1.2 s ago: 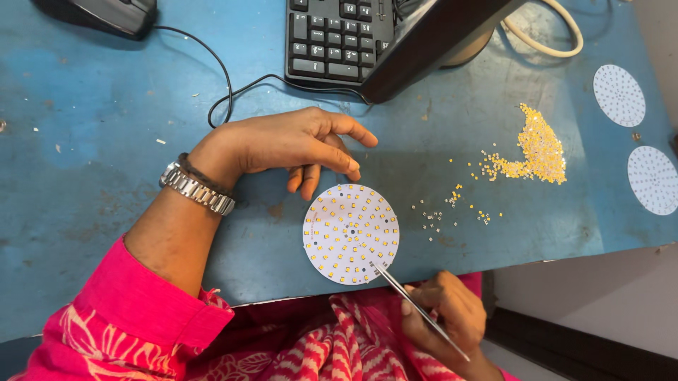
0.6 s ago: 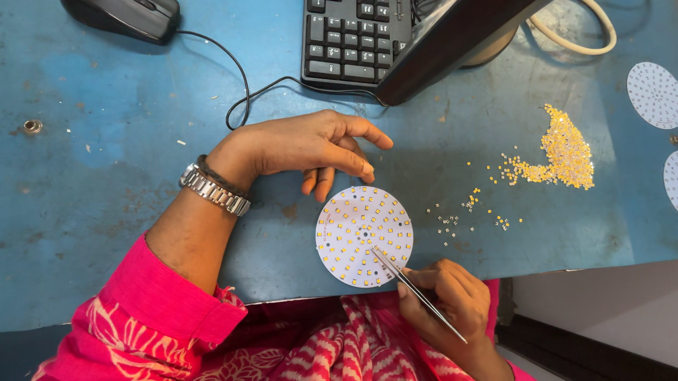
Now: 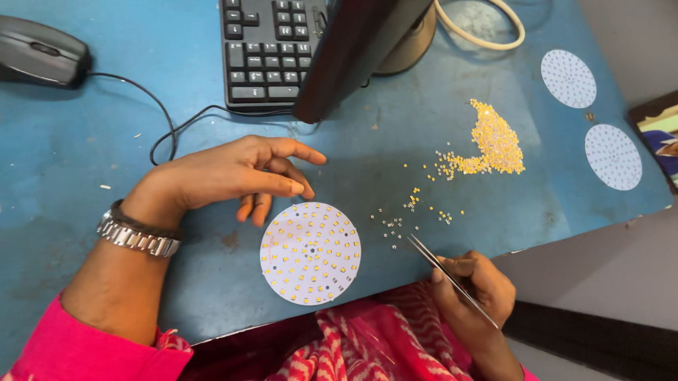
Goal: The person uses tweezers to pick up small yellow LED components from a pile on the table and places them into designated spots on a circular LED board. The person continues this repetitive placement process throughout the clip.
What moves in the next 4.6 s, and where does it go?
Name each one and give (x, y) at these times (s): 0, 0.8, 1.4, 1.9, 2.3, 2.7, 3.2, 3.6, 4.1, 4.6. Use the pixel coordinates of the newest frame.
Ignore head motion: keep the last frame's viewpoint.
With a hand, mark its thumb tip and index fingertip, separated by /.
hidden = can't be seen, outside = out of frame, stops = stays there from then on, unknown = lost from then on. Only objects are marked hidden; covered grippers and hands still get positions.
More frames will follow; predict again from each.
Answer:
metal tweezers: (453, 282) (459, 258) (429, 293) (382, 327) (380, 328) (480, 263) (468, 262) (468, 259) (401, 317) (400, 316)
small yellow LED chip: hidden (420, 215) (387, 248) (335, 281) (334, 281) hidden hidden hidden hidden hidden
small yellow LED chip: hidden hidden hidden hidden hidden hidden (427, 221) (429, 218) (344, 280) (346, 280)
left hand: (295, 190)/(324, 162) (282, 197)/(311, 169) (286, 194)/(316, 164) (297, 191)/(321, 162) (296, 191)/(321, 162) (285, 196)/(313, 167) (277, 200)/(303, 171) (276, 201)/(305, 172) (290, 191)/(315, 161) (292, 191)/(316, 162)
right hand: (432, 268)/(445, 269) (446, 245)/(457, 247) (413, 275)/(427, 281) (366, 313)/(377, 314) (364, 312)/(374, 313) (458, 251)/(470, 256) (453, 248)/(466, 253) (456, 247)/(470, 254) (387, 303)/(398, 305) (382, 304)/(393, 303)

